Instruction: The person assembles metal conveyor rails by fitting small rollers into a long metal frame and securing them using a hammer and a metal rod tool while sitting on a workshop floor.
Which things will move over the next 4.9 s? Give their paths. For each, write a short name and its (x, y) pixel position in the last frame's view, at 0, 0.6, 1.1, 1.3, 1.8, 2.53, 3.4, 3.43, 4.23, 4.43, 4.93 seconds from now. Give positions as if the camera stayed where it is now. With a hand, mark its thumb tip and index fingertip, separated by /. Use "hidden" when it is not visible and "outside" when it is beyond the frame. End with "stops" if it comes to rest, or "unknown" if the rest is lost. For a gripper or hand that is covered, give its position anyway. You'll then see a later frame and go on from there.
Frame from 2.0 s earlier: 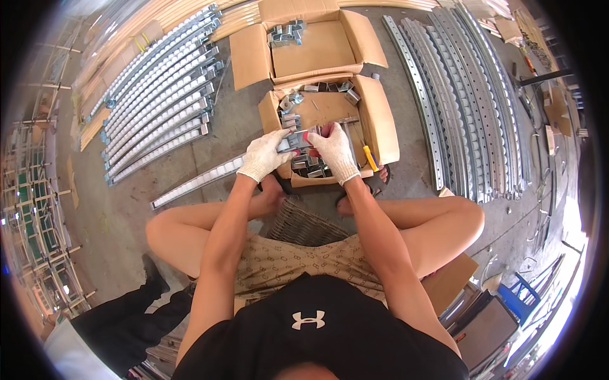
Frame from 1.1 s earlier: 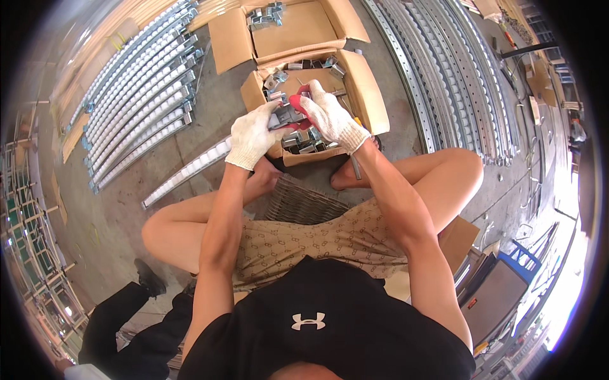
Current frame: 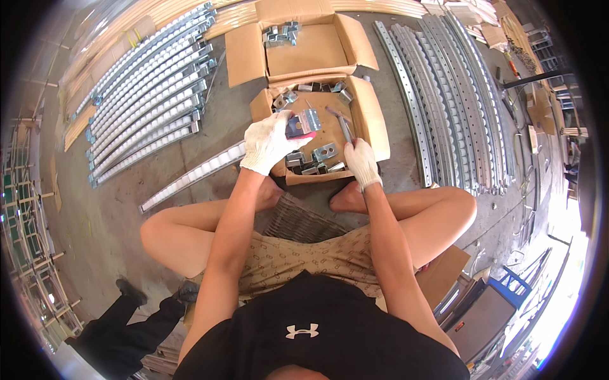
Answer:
metal rail with white rollers: (226, 158) (226, 157) (223, 154) (221, 159) (215, 157) (212, 156) (210, 165) (210, 165) (206, 168) (207, 167) (199, 168)
metal end bracket: (304, 123) (303, 120) (295, 119) (292, 120) (281, 116) (274, 112) (276, 122) (275, 122) (269, 128) (275, 128) (268, 122)
metal-handled hammer: (348, 138) (354, 135) (335, 142) (386, 134) (359, 127) (343, 121) (336, 140) (347, 138) (335, 145) (342, 141) (324, 149)
left hand: (308, 139)/(291, 115) (308, 135)/(287, 114) (303, 134)/(282, 113) (299, 135)/(276, 116) (291, 129)/(265, 110) (282, 125)/(256, 109) (279, 135)/(262, 116) (278, 136)/(261, 117) (267, 140)/(256, 120) stops
right hand: (348, 143)/(352, 146) (358, 155)/(343, 153) (335, 155)/(324, 154) (381, 149)/(365, 150) (358, 141)/(345, 145) (334, 145)/(326, 154) (341, 150)/(330, 165) (349, 149)/(337, 162) (343, 156)/(333, 170) (348, 154)/(337, 167) (328, 161)/(323, 167)

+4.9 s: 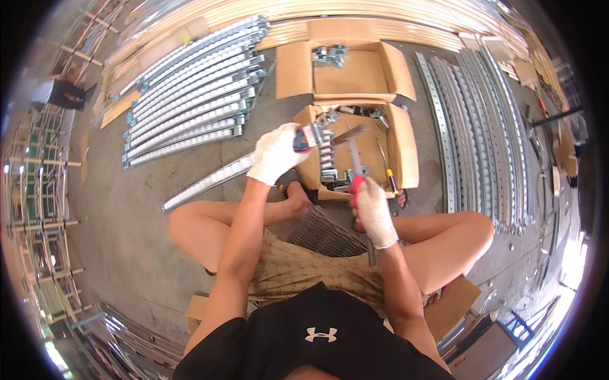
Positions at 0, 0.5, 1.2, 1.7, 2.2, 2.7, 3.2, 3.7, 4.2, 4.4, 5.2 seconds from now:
metal rail with white rollers: (238, 167) (227, 183) (239, 167) (242, 169) (240, 160) (240, 159) (242, 160) (239, 165) stops
metal end bracket: (309, 136) (322, 151) (311, 137) (310, 136) (306, 123) (306, 123) (311, 122) (306, 127) (309, 131) stops
metal-handled hammer: (357, 169) (349, 151) (342, 125) (342, 126) (401, 162) (350, 170) (416, 165) (389, 162) (349, 175) (413, 162) (341, 175)
left hand: (307, 151)/(299, 135) (305, 171)/(299, 137) (269, 162)/(261, 150) (269, 162)/(263, 147) (266, 156)/(258, 143) (265, 156)/(257, 142) (266, 157)/(257, 143) (264, 161)/(257, 147) (269, 161)/(262, 146) (266, 163)/(259, 148) (272, 163)/(266, 150)
right hand: (359, 180)/(353, 185) (335, 141)/(337, 145) (322, 129)/(325, 134) (323, 128)/(326, 135) (397, 162)/(377, 172) (357, 177)/(343, 192) (394, 169)/(382, 179) (382, 170)/(372, 181) (360, 177)/(354, 185) (390, 168)/(379, 182) (346, 178)/(342, 188)

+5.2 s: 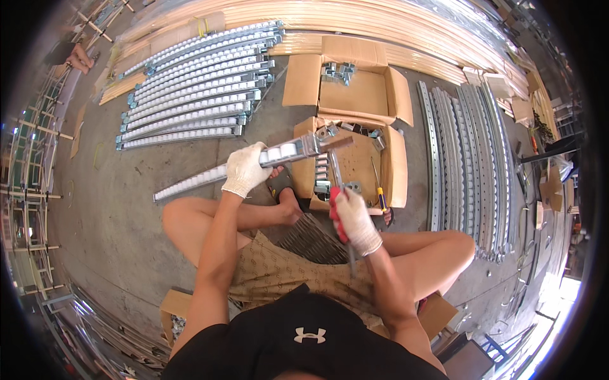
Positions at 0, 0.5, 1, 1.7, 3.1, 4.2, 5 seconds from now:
metal rail with white rollers: (238, 167) (196, 140) (97, 109) (168, 132) hidden hidden hidden
metal end bracket: (309, 144) (269, 67) hidden (65, 80) hidden hidden hidden
metal-handled hammer: (339, 185) (371, 173) (364, 177) stops
metal rail with white rollers: hidden hidden hidden hidden hidden (455, 180) (455, 122)
left hand: (271, 167)/(266, 154) (240, 113)/(224, 102) unknown
right hand: (342, 189)/(337, 198) (365, 175)/(370, 176) (305, 162)/(326, 122) (309, 204)/(311, 193) (384, 152)/(385, 151) (452, 210)/(456, 209) (451, 170)/(462, 169)

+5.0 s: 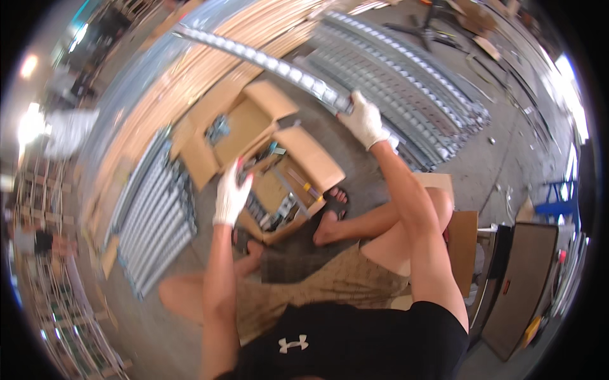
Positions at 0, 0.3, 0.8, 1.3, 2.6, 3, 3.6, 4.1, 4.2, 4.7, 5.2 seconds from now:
metal-handled hammer: (288, 188) (288, 188) (288, 188) (288, 188) (288, 188) (288, 188) (288, 188) (301, 176) (294, 173) (263, 186) (258, 205)
metal rail with white rollers: (300, 80) (216, 187) (229, 251) (223, 262) (205, 259) (210, 259) (212, 256) (206, 264) stops
left hand: (248, 179)/(237, 161) (239, 196)/(232, 159) (239, 256)/(232, 243) (268, 219)/(255, 201) (241, 221)/(227, 203) (246, 220)/(232, 202) (251, 214)/(234, 196) (248, 205)/(230, 197) (246, 204)/(229, 195) stops
right hand: (338, 115)/(348, 103) (261, 183)/(259, 166) (277, 210)/(275, 207) (296, 204)/(291, 200) (239, 211)/(233, 189) (242, 216)/(236, 194) (252, 209)/(240, 177) (303, 187)/(309, 183) (300, 183)/(306, 182) (278, 202)/(268, 195) (269, 218)/(265, 205)

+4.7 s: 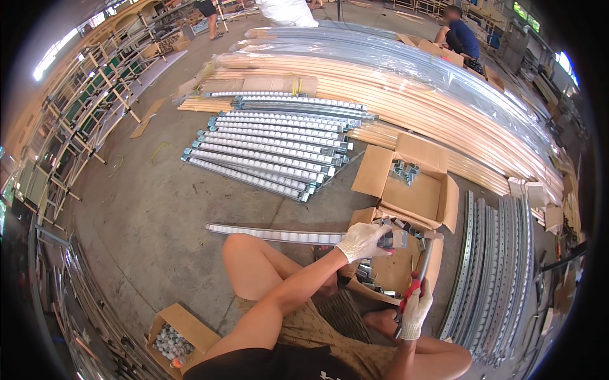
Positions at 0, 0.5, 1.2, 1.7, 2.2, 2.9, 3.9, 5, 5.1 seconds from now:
metal-handled hammer: (422, 268) (403, 271) (419, 267) (428, 266) (421, 259) (398, 293) (434, 279) (406, 279) (405, 279)
metal rail with white rollers: (300, 237) (303, 236) (314, 237) (312, 234) (307, 236) (291, 245) (306, 244) (314, 147) (256, 135)
metal end bracket: (394, 238) (390, 244) (387, 234) (386, 231) (379, 234) (368, 257) (376, 248) (350, 111) (239, 5)
left hand: (389, 253)/(387, 230) (389, 253)/(388, 232) (384, 247)/(381, 226) (381, 243)/(373, 225) (373, 245)/(367, 228) (348, 269)/(351, 244) (333, 254)/(337, 239) (333, 168)/(325, 151) (279, 84)/(259, 74)
right hand: (416, 287)/(415, 274) (399, 287)/(404, 275) (397, 296)/(416, 276) (406, 289)/(422, 272) (405, 280)/(414, 267) (394, 297)/(389, 296) (410, 289)/(416, 278) (394, 278)/(400, 279) (385, 271)/(394, 270)

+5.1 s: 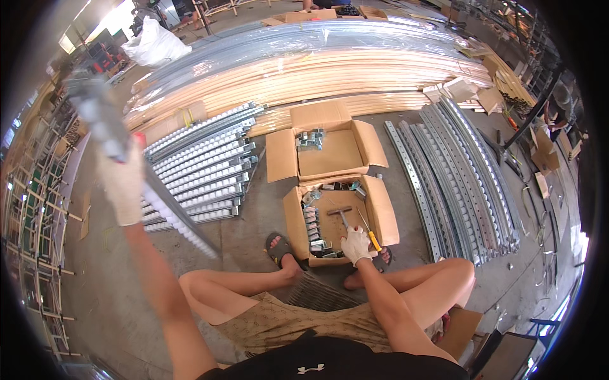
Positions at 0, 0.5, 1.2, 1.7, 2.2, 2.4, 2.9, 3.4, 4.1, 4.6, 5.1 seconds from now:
metal rail with white rollers: (147, 185) (240, 216) (266, 242) (257, 246) (253, 248) (253, 247) (253, 247) (256, 246) (260, 246) (265, 244) (256, 247)
metal end bracket: (88, 93) (126, 204) (191, 252) (181, 260) (179, 265) (178, 266) (179, 264) (183, 263) (189, 262) (185, 261) (177, 262)
left hand: (142, 137)/(128, 136) (148, 198)/(151, 199) (256, 243)/(247, 233) (293, 247)/(283, 236) (295, 247)/(284, 229) (314, 236)/(307, 217) (330, 234)/(328, 220) (323, 233)/(320, 217) (325, 229)/(319, 222) (326, 229)/(319, 224) (332, 230)/(323, 226)
right hand: (343, 234)/(351, 228) (356, 208)/(348, 213) (339, 218)/(344, 229) (370, 233)/(373, 227) (368, 238)/(371, 234) (368, 240)/(371, 236) (365, 242)/(368, 237) (359, 239)/(363, 237) (353, 235)/(359, 234) (354, 238)/(359, 237) (359, 239)/(364, 236)

